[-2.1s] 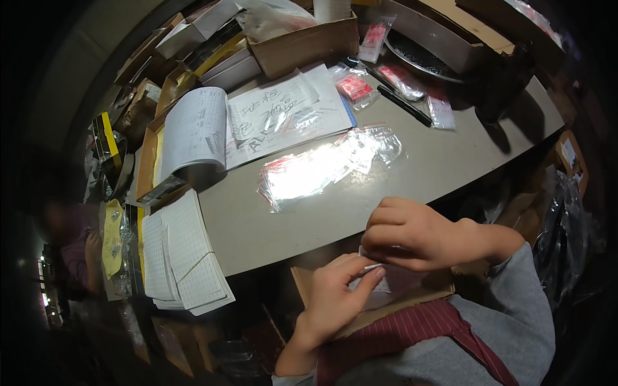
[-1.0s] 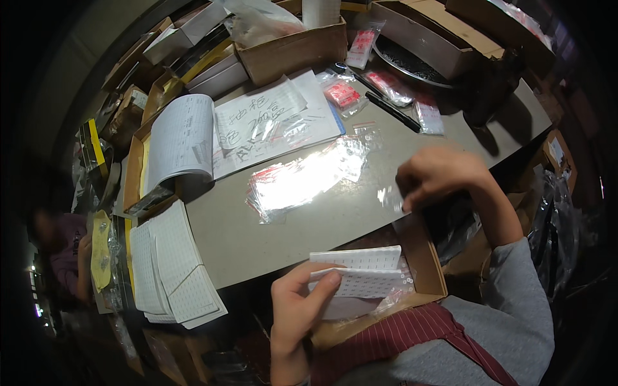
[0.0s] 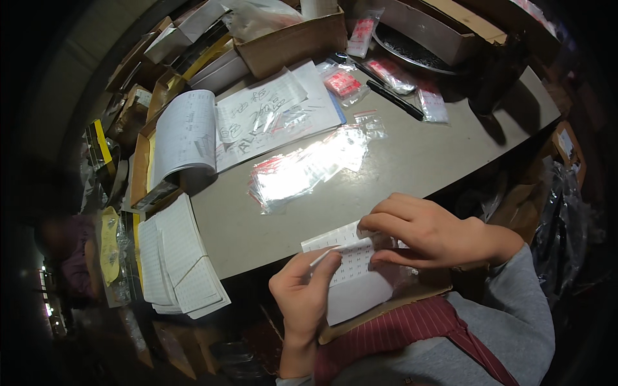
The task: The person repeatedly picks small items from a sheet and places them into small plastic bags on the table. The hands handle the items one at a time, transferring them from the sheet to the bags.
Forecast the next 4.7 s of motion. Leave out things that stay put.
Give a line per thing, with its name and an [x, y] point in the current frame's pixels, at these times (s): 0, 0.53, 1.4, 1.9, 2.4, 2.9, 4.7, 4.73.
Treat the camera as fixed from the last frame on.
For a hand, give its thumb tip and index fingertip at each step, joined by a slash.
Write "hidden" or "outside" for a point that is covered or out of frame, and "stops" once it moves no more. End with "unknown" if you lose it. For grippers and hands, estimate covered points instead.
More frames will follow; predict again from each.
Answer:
white sticker sheet: [351, 267] [356, 254] [373, 260] [367, 258] [362, 231] [351, 249] [321, 239] [321, 240]
small clear zip bag: [369, 125] [369, 125] [369, 125] [369, 125] [369, 125] [369, 125] [385, 170] [384, 170]
left hand: [334, 257]/[332, 250] [337, 255]/[333, 249] [345, 262]/[343, 250] [343, 255]/[339, 242] [337, 247]/[342, 232] [333, 232]/[332, 223] [286, 231]/[285, 222] [286, 231]/[284, 223]
right hand: [387, 258]/[368, 228] [387, 226]/[374, 201] [391, 234]/[384, 227] [384, 230]/[381, 230] [390, 209]/[378, 191] [389, 221]/[381, 210] [400, 169]/[393, 153] [399, 169]/[393, 154]

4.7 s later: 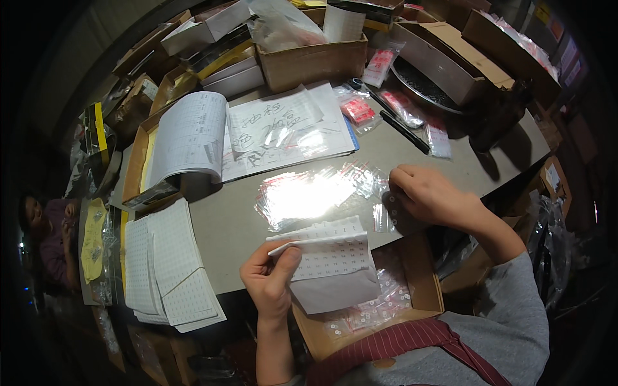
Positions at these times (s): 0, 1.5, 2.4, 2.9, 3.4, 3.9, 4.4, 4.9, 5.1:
white sticker sheet: [328, 261] [328, 265] [337, 260] [341, 257] [342, 255] [340, 260] [341, 259] [345, 256] [342, 264]
small clear zip bag: [389, 198] [380, 233] hidden hidden hidden hidden hidden hidden hidden
small clear zip bag: hidden hidden hidden hidden [361, 179] [382, 183] [385, 189] [387, 194] [403, 251]
left hand: [294, 250]/[292, 241] [295, 254]/[295, 244] [319, 255]/[318, 243] [320, 255]/[319, 244] [319, 255]/[319, 245] [320, 261]/[319, 249] stops
right hand: [403, 198]/[400, 183] [376, 184]/[367, 169] [362, 234]/[341, 219] [371, 196]/[368, 187] [376, 179]/[370, 171] [380, 236]/[357, 215] [388, 207]/[381, 196] [402, 195]/[398, 176] [396, 215]/[386, 198]

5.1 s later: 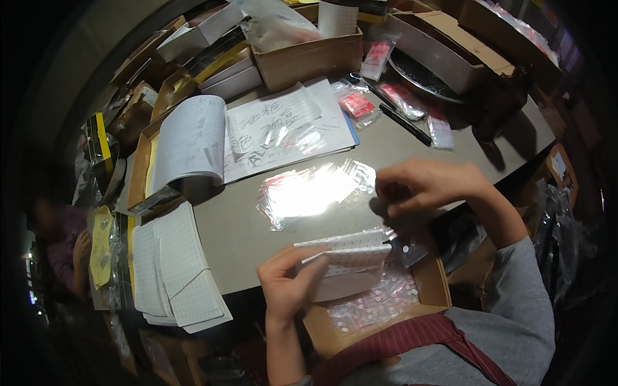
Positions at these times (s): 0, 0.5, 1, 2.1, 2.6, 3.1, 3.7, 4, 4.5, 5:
small clear zip bag: [361, 176] [353, 173] [373, 199] hidden hidden hidden hidden hidden hidden hidden
right hand: [401, 209]/[391, 192] [369, 175]/[364, 159] [384, 187]/[385, 159] [363, 234]/[350, 219] [351, 177]/[356, 163] [386, 213]/[374, 203] [405, 217]/[383, 204] [372, 255]/[350, 229] [366, 243]/[361, 231] [376, 241]/[369, 224]

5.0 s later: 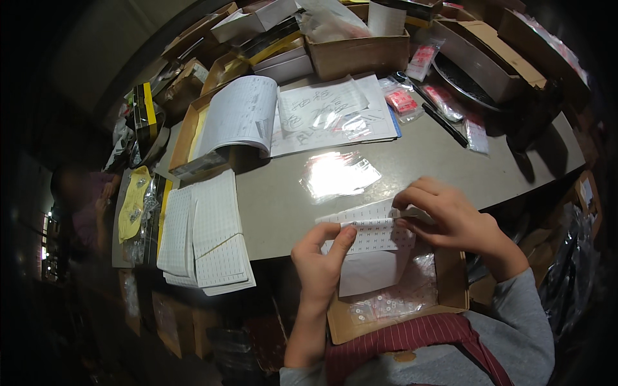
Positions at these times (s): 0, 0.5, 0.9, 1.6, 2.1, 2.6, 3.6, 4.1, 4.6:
white sticker sheet: [371, 245] [365, 250] [370, 243] [370, 241] [373, 241] [376, 246] [375, 243] [374, 244] [380, 259]
small clear zip bag: hidden hidden hidden [355, 174] [368, 159] [368, 159] [397, 171] [405, 194] hidden
small clear zip bag: hidden hidden hidden hidden hidden [341, 169] [341, 169] [367, 160] [385, 193]
left hand: [352, 231]/[349, 230] [349, 224]/[349, 222] [352, 221]/[353, 219] [350, 223]/[351, 219] [355, 233]/[355, 226] [358, 244]/[356, 233] [351, 239]/[355, 230] [352, 240]/[355, 233] [353, 253]/[356, 243]
right hand: [405, 228]/[401, 210] [381, 230]/[364, 219] [369, 174]/[365, 164] [360, 169]/[355, 158] [373, 193]/[372, 182] [362, 224]/[355, 214] [409, 176]/[409, 166] [390, 168]/[388, 158] [404, 183]/[409, 167]

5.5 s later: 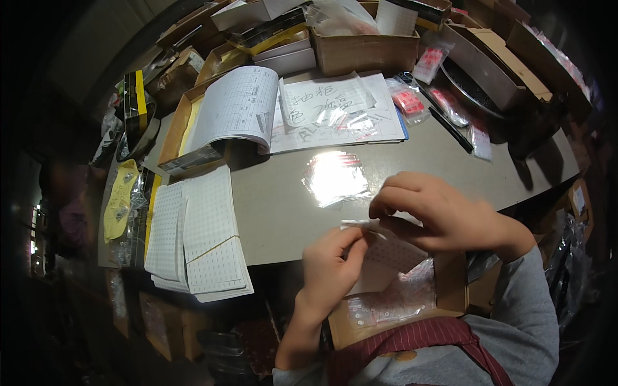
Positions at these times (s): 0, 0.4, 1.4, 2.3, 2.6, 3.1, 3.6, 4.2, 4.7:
white sticker sheet: [384, 253] [374, 247] [363, 245] [367, 242] [368, 249] [391, 261] [397, 261] [411, 260] [380, 249]
small clear zip bag: hidden hidden [384, 170] [392, 174] [390, 178] [422, 176] stops
left hand: [365, 241]/[365, 236] [357, 227]/[354, 227] [341, 223]/[338, 223] [341, 226]/[338, 226] [345, 235]/[342, 231] [372, 259]/[375, 254] [377, 257]/[386, 250] [376, 263]/[388, 254] [357, 244]/[362, 236]
right hand: [401, 231]/[381, 213] [403, 236]/[387, 214] [389, 172]/[397, 158] [408, 178]/[406, 171] [398, 173]/[400, 162] [380, 245]/[374, 231] [394, 249]/[381, 233] [404, 238]/[399, 235] [438, 191]/[436, 183]

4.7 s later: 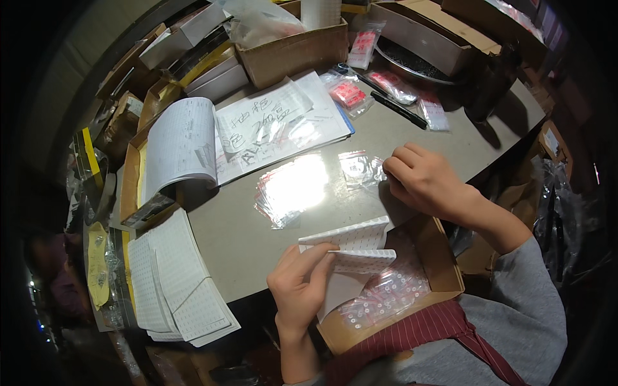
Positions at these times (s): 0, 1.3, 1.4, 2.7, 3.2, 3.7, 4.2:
white sticker sheet: [351, 255] [350, 260] [349, 262] [355, 269] [342, 268] [339, 263] [336, 262]
small clear zip bag: [380, 172] [390, 198] [390, 198] hidden hidden hidden hidden
small clear zip bag: [354, 168] [364, 191] [363, 190] hidden hidden hidden hidden
left hand: [327, 256]/[329, 247] [327, 267]/[328, 256] [326, 268]/[328, 258] [333, 266]/[326, 260] [323, 255]/[316, 253] [316, 246]/[306, 248] [317, 245]/[307, 245]
right hand: [400, 179]/[395, 171] [399, 184]/[376, 167] [399, 184]/[376, 165] [381, 253]/[372, 237] [373, 238]/[364, 228] [317, 171]/[317, 161] [311, 183]/[313, 170]

